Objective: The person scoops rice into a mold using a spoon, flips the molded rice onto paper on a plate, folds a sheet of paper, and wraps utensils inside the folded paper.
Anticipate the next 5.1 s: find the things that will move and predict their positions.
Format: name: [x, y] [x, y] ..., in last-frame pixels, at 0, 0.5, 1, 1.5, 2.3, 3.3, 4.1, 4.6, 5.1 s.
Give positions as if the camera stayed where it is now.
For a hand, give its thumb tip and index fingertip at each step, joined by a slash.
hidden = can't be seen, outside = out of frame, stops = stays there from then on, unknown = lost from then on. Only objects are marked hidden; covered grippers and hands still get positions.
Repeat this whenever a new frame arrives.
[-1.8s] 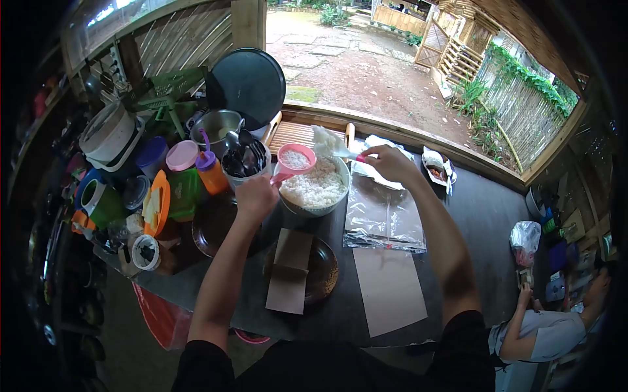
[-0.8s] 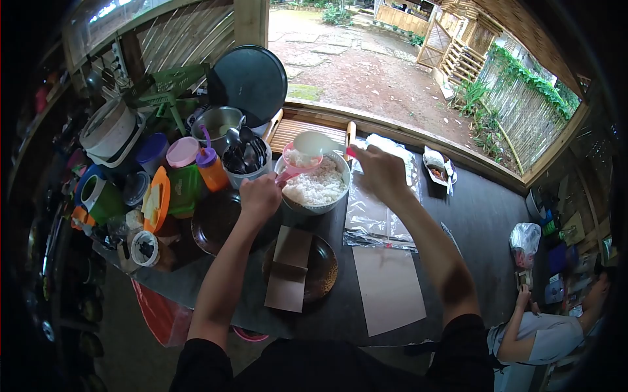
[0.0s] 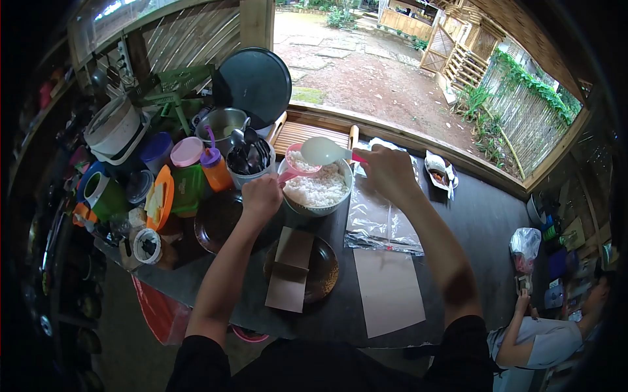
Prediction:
white rice spoon with pink handle: [334, 153] [332, 153] [330, 158] [331, 158] [342, 154] [332, 159] [335, 150] [322, 165] [326, 169]
left hand: [282, 184]/[274, 184] [281, 182]/[274, 180] [292, 185]/[284, 183] [285, 185]/[280, 183] [281, 184]/[275, 183] [283, 185]/[277, 184] [279, 186]/[274, 184] [300, 199]/[271, 184] [302, 207]/[270, 184]
right hand: [366, 166]/[359, 155] [358, 162]/[355, 156] [356, 163]/[356, 162] [354, 159]/[354, 158] [368, 152]/[362, 159] [356, 178]/[345, 161] [369, 170]/[358, 154] [336, 180]/[331, 169] [349, 180]/[340, 172]

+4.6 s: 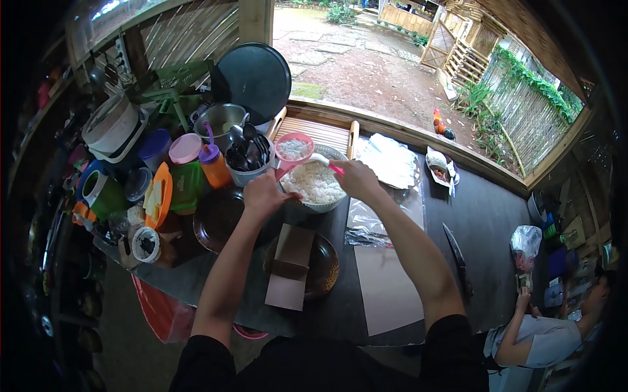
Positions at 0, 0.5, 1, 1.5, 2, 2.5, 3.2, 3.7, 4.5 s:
pink rice mold with handle: [293, 150] [293, 149] [293, 150] [295, 151] [291, 154] [306, 157] [305, 163] [306, 160] [293, 155]
white rice spoon with pink handle: [323, 161] [326, 166] [326, 177] [326, 186] [347, 150] [334, 137] [324, 156] [333, 145] [338, 162]
left hand: [300, 196]/[271, 181] [302, 204]/[269, 180] [302, 202]/[270, 178] [301, 202]/[269, 178] [282, 176]/[267, 179] [291, 180]/[279, 182] [293, 180]/[282, 182] [291, 183]/[280, 185] [301, 202]/[269, 185]
right hand: [337, 176]/[331, 165] [350, 176]/[341, 168] [346, 181]/[343, 178] [343, 186]/[351, 194] [364, 160]/[364, 167] [356, 163]/[356, 153] [348, 170]/[343, 162] [358, 162]/[354, 157] [357, 176]/[347, 161]

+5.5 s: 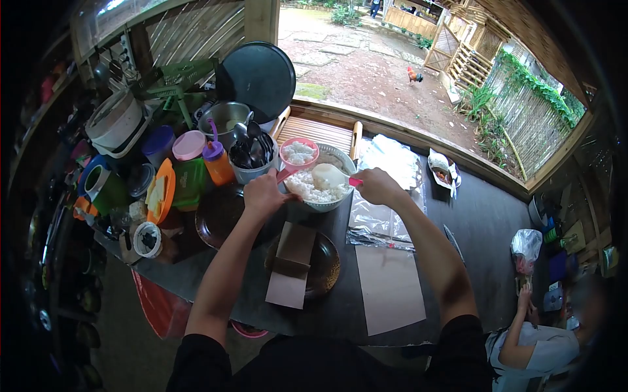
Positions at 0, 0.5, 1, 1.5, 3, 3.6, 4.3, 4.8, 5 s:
pink rice mold with handle: hidden [296, 153] [296, 153] [296, 152] [296, 151] [300, 156] [309, 155] [313, 157] [314, 158]
white rice spoon with pink handle: [338, 178] [327, 184] [339, 158] [327, 177] [323, 184] [346, 148] [344, 141] [339, 141] [335, 147]
right hand: [363, 188]/[356, 183] [357, 198]/[343, 187] [361, 174]/[355, 164] [350, 182]/[343, 177] [343, 186]/[340, 190] [369, 163]/[366, 161] [367, 164]/[364, 151] [367, 162]/[362, 152] [361, 169]/[357, 158]

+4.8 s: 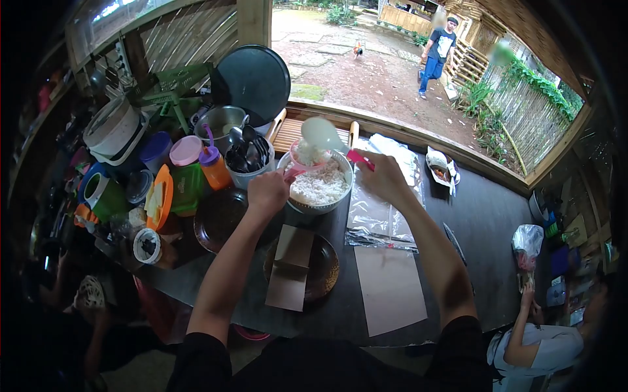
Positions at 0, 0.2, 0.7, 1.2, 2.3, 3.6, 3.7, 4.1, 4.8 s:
pink rice mold with handle: [308, 159] [310, 160] [309, 163] [309, 161] [312, 161] [307, 172] [308, 166] [313, 166] [303, 161]
white rice spoon with pink handle: [334, 142] [330, 149] [328, 152] [330, 149] [344, 148] [329, 165] [329, 158] [341, 155] [345, 146]
right hand: [362, 163]/[357, 153] [356, 170]/[352, 159] [358, 172]/[351, 162] [359, 169]/[353, 158] [371, 171]/[366, 157] [356, 183]/[348, 170] [356, 178]/[349, 166] [361, 171]/[359, 163] [364, 167]/[363, 154]

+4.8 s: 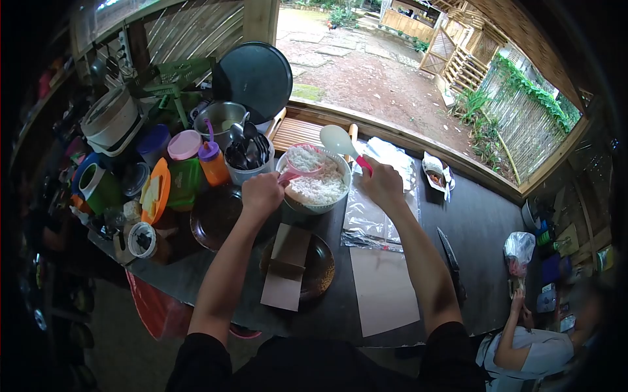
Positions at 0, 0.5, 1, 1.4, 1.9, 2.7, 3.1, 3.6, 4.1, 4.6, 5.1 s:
pink rice mold with handle: [303, 161] [297, 162] [297, 161] [296, 157] [296, 163] [303, 162] [309, 163] [304, 163] [306, 161] [293, 152] [292, 155]
white rice spoon with pink handle: [346, 148] [333, 171] [330, 181] [318, 184] [334, 149] [332, 154] [330, 152] [333, 160] [335, 160] [347, 153] [328, 171]
right hand: [364, 169]/[363, 157] [347, 186]/[347, 179] [351, 191]/[349, 190] [336, 190]/[335, 190] [357, 165]/[355, 157] [359, 173]/[355, 164] [355, 170]/[351, 164] [356, 177]/[354, 172] [357, 176]/[356, 173] [365, 171]/[364, 167] [347, 184]/[345, 173]

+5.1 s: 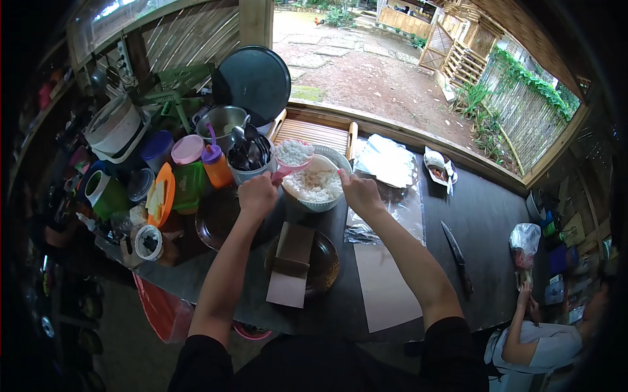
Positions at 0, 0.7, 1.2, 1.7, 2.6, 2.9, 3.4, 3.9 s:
pink rice mold with handle: [292, 154] [292, 153] [299, 158] [300, 158] [308, 161] [307, 158] stops
white rice spoon with pink handle: [329, 169] [329, 181] [331, 144] [326, 151] [328, 154] [327, 152] [327, 156] [324, 158]
left hand: [279, 180]/[268, 183] [279, 179]/[269, 183] [282, 182]/[272, 185] [285, 181]/[275, 184] [288, 177]/[281, 176] stops
right hand: [348, 181]/[345, 170] [349, 187]/[350, 184] [357, 163]/[355, 150] [349, 168]/[347, 159] [350, 168]/[350, 166] [348, 164]/[345, 161] [347, 175]/[344, 170] [346, 179]/[341, 169]

